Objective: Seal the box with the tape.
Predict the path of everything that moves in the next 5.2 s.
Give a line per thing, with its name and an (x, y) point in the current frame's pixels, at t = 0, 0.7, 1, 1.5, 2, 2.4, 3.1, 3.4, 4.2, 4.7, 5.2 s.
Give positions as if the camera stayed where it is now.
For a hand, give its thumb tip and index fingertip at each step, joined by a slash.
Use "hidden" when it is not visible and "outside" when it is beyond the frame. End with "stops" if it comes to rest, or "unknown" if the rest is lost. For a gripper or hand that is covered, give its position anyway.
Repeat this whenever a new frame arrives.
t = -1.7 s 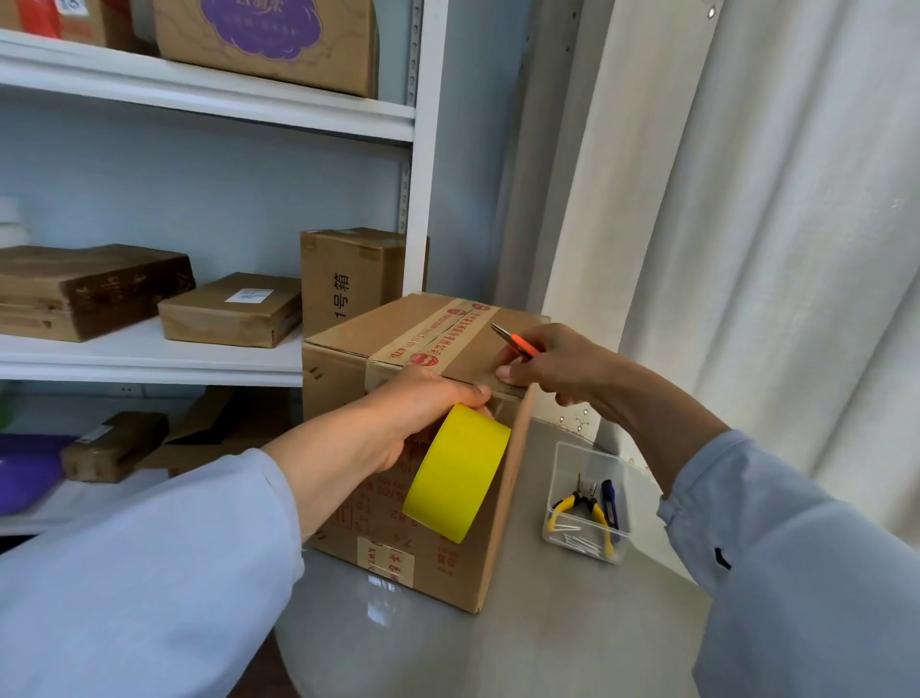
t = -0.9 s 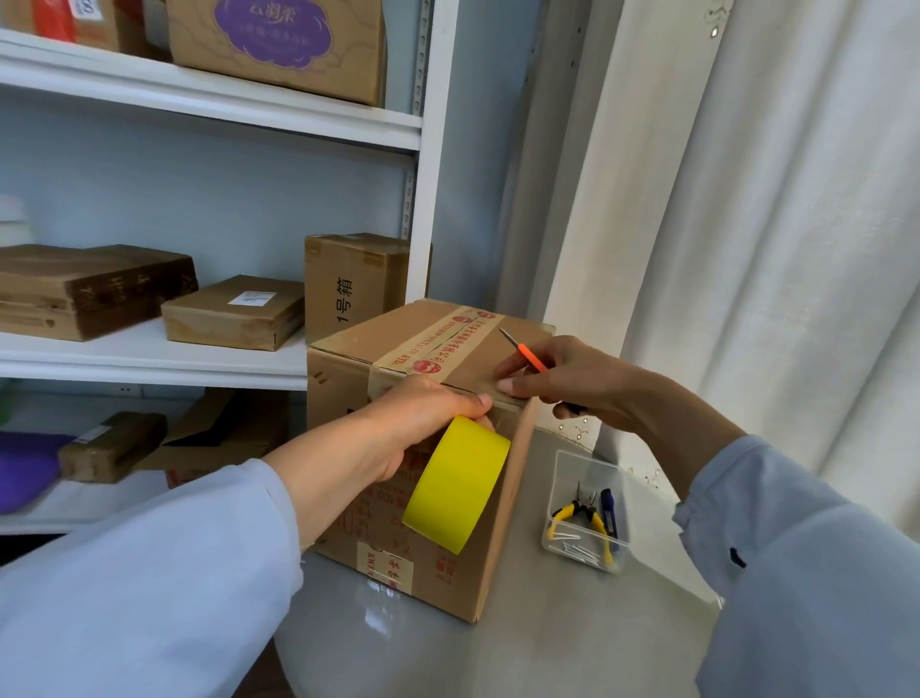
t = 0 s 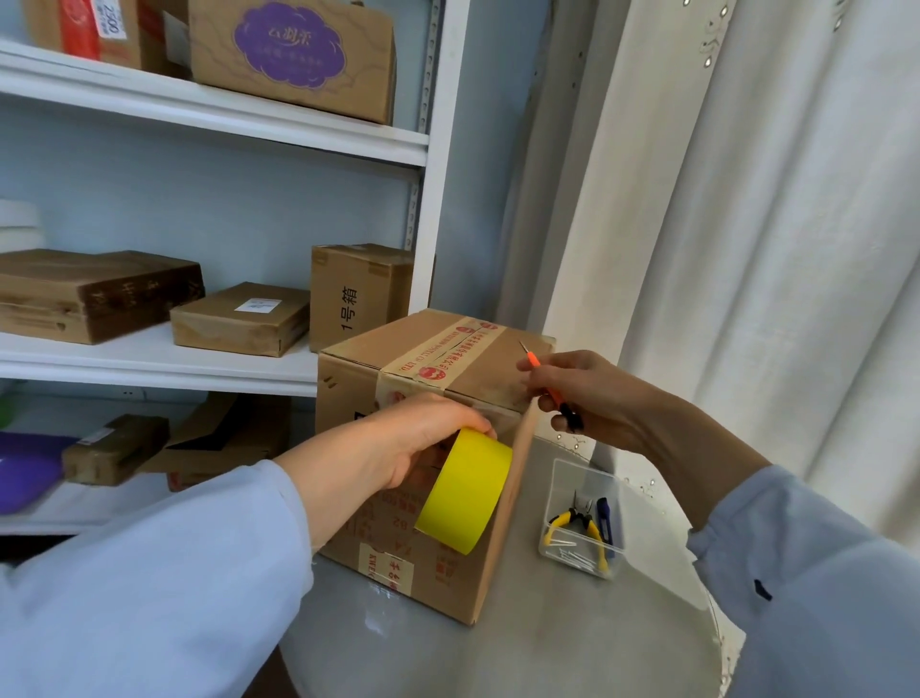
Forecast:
yellow tape roll: (464, 491) (462, 488) (456, 490) (453, 491) (424, 510) (440, 509) (482, 534) (508, 560) (598, 634) (583, 612) (586, 600)
orange-handled snips: (545, 381) (572, 435) (564, 431) (561, 419) (507, 389) (501, 385) (590, 469) (591, 511) (629, 574) (638, 591) (629, 602)
left hand: (496, 429)/(494, 434) (494, 422)/(494, 432) (489, 418)/(492, 435) (490, 421)/(494, 439) (475, 435)/(474, 450) (482, 430)/(480, 455) (505, 460)/(505, 465) (534, 473)/(521, 487) (566, 579)/(519, 534) (555, 589)/(540, 564) (549, 592)/(538, 564)
right hand: (517, 380)/(509, 381) (541, 420)/(522, 455) (530, 417)/(518, 451) (526, 405)/(519, 441) (492, 369)/(488, 390) (468, 355)/(468, 364) (559, 430)/(544, 453) (542, 466)/(542, 495) (602, 563)/(605, 574) (608, 556)/(590, 539) (597, 542)/(591, 541)

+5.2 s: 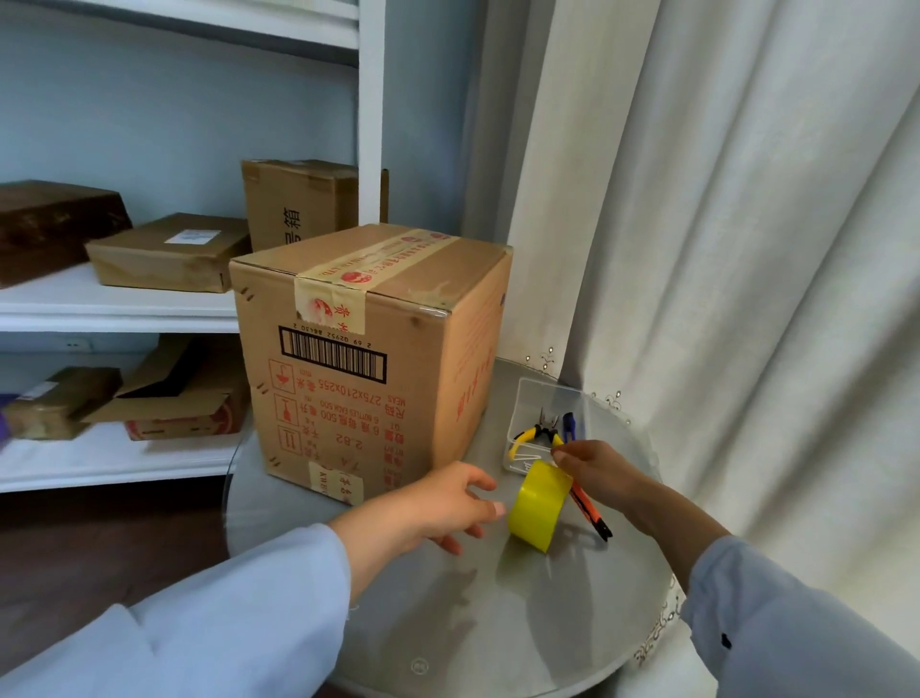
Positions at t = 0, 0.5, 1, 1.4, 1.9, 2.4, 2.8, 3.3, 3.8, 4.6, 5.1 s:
cardboard box with red print: (374, 363) (374, 363) (364, 372) (376, 314) (353, 375) (387, 377) (355, 326) (361, 384) stops
yellow tape roll: (540, 505) (532, 499) (532, 499) (532, 499) (532, 499) (532, 499) (532, 499) (532, 499) (532, 499) (548, 505) (540, 531)
orange-handled snips: (584, 504) (583, 506) (582, 508) (582, 508) (582, 508) (582, 508) (582, 508) (582, 508) (582, 508) (580, 480) (579, 463)
left hand: (503, 501)/(495, 476) (367, 449)/(368, 442) (269, 441)/(239, 393) (272, 369)/(271, 316) (235, 197)/(228, 180) (311, 444)/(281, 433) (280, 248)/(253, 231) (278, 252)/(295, 247) (563, 360)/(589, 348) (568, 454)/(544, 453) (575, 495)/(547, 458)
right hand: (555, 451)/(550, 451) (467, 388)/(473, 394) (410, 431)/(428, 424) (470, 337)/(458, 352) (478, 248)/(492, 242) (427, 439)/(464, 429) (449, 294)/(477, 279) (476, 290)/(490, 279) (591, 369)/(579, 363) (570, 499)/(572, 506) (566, 498)/(567, 479)

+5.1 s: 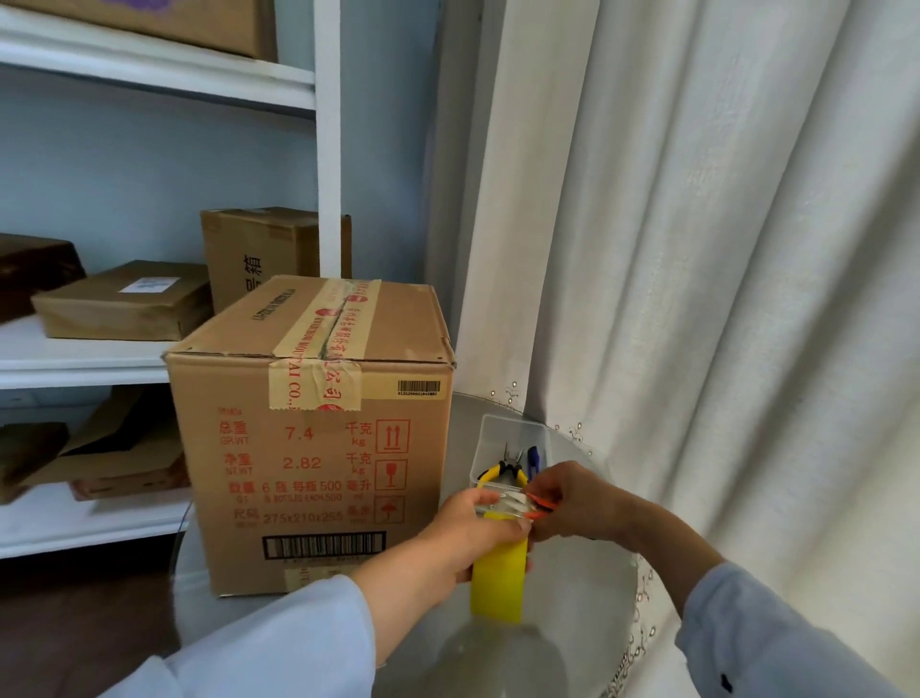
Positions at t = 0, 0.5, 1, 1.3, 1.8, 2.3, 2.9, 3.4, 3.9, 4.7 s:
yellow tape roll: (499, 574) (433, 542) (383, 491) (373, 461) (317, 459) (311, 471) (317, 461) (305, 471) (319, 465) (330, 461)
orange-handled snips: (535, 501) (490, 445) (451, 381) (435, 360) (442, 358) (424, 324) (386, 321) (380, 287) (396, 295) (400, 308)
left hand: (530, 535)/(505, 498) (472, 507)/(462, 474) (426, 426)/(428, 410) (404, 376)/(407, 362) (360, 377)/(373, 374) (353, 396)/(369, 396) (367, 390)/(373, 386) (368, 394)/(367, 392) (366, 391)/(375, 403) (367, 373)/(380, 403)
right hand: (523, 538)/(523, 519) (476, 478)/(477, 466) (430, 388)/(430, 386) (429, 356)/(423, 363) (390, 394)/(403, 375) (368, 340)/(391, 360) (337, 351)/(350, 342) (340, 323)/(365, 313) (361, 334)/(369, 330) (364, 340)/(370, 327)

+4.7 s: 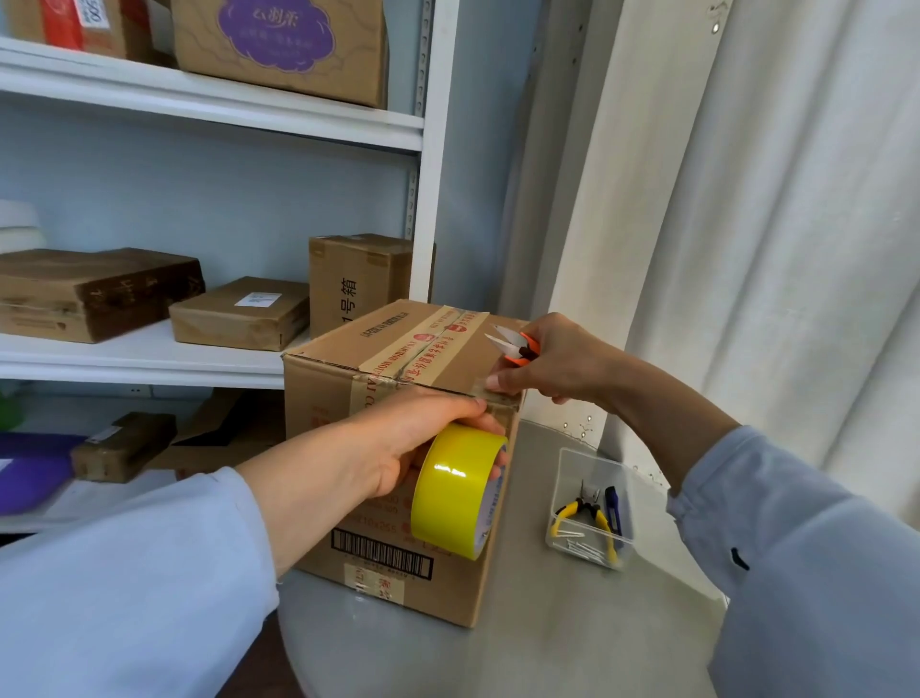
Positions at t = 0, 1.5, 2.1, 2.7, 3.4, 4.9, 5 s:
cardboard box with red print: (402, 461) (402, 461) (402, 461) (402, 461) (402, 461) (427, 460) (426, 459)
yellow tape roll: (459, 491) (460, 497) (460, 499) (455, 499) (445, 499) (332, 480) (317, 455)
orange-handled snips: (520, 348) (545, 399) (591, 446) (559, 423) (498, 390) (516, 350) (508, 330)
left hand: (488, 408)/(500, 438) (489, 413)/(502, 440) (498, 421)/(506, 434) (495, 422)/(501, 433) (482, 411)/(489, 428) (386, 382)/(390, 432) (372, 372)/(374, 412)
right hand: (483, 376)/(487, 363) (493, 383)/(506, 401) (543, 429)/(529, 467) (507, 415)/(504, 440) (464, 368)/(468, 370) (491, 348)/(491, 349) (489, 326)/(495, 322)

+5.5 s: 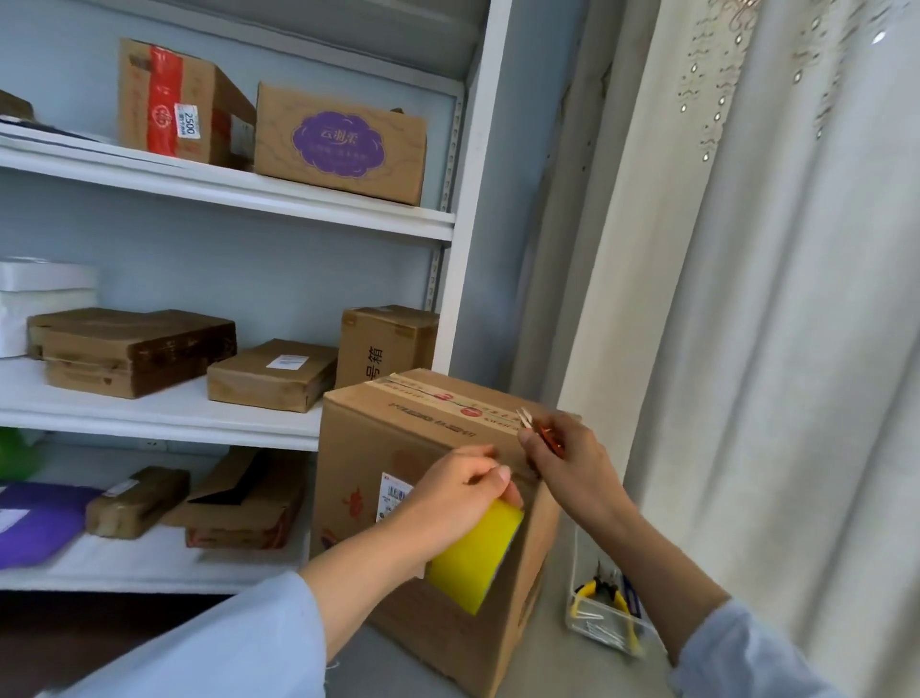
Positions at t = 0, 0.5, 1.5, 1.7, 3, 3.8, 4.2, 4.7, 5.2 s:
yellow tape roll: (476, 554) (504, 566) (477, 549) (455, 561) (485, 535) (483, 541) stops
orange-handled snips: (542, 433) (556, 453) (528, 442) (527, 436) (549, 418) (555, 433) (556, 439) (547, 437) (596, 492)
left hand: (511, 466)/(527, 498) (529, 507)/(540, 504) (519, 496)/(518, 489) (507, 507)/(504, 495) (523, 472)/(512, 480) (522, 478)/(516, 493) (521, 478)/(514, 492) (517, 478)/(518, 490) (523, 490)/(521, 505)
right hand: (522, 429)/(523, 428) (509, 484)/(507, 476) (490, 454)/(493, 460) (486, 451)/(488, 456) (517, 443)/(531, 448) (516, 453)/(530, 450) (524, 454)/(526, 457) (505, 447)/(523, 454) (567, 480)/(553, 504)

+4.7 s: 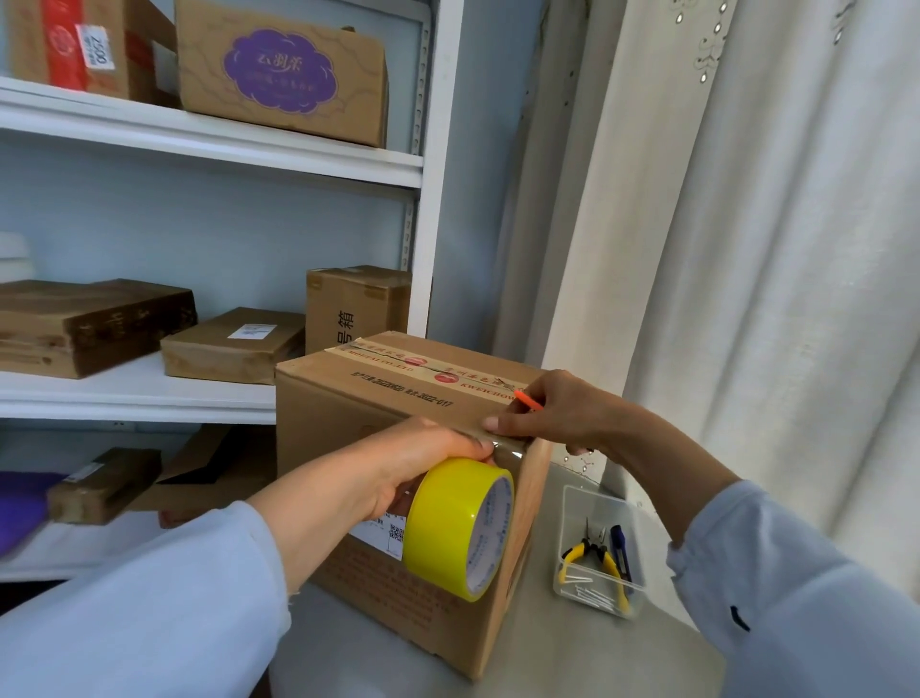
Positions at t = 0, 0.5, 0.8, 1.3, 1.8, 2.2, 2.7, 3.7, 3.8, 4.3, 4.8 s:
cardboard box with red print: (411, 496) (411, 496) (411, 496) (411, 496) (411, 496) (411, 496) (411, 496) (411, 499) (413, 498) (391, 497) (406, 499)
yellow tape roll: (459, 528) (458, 525) (458, 526) (458, 525) (456, 525) (457, 528) (417, 570) (394, 533) (389, 509) (352, 493) (440, 529)
orange-handled snips: (528, 402) (584, 462) (593, 491) (569, 467) (572, 474) (506, 417) (502, 418) (541, 406) (551, 407) (522, 382) (543, 384)
left hand: (494, 449)/(496, 462) (501, 462)/(499, 480) (498, 463)/(500, 476) (502, 464)/(493, 476) (501, 465)/(493, 478) (498, 453)/(500, 467) (476, 497)/(484, 508) (453, 442)/(457, 460) (445, 426)/(448, 452) (394, 403)/(401, 434) (465, 441)/(481, 463)
right hand: (480, 415)/(502, 421) (550, 452)/(536, 477) (550, 463)/(540, 510) (512, 447)/(516, 484) (518, 461)/(520, 480) (482, 411)/(485, 427) (480, 414)/(484, 430) (525, 415)/(516, 413) (549, 402)/(537, 398) (499, 377)/(494, 389) (510, 381)/(495, 407)

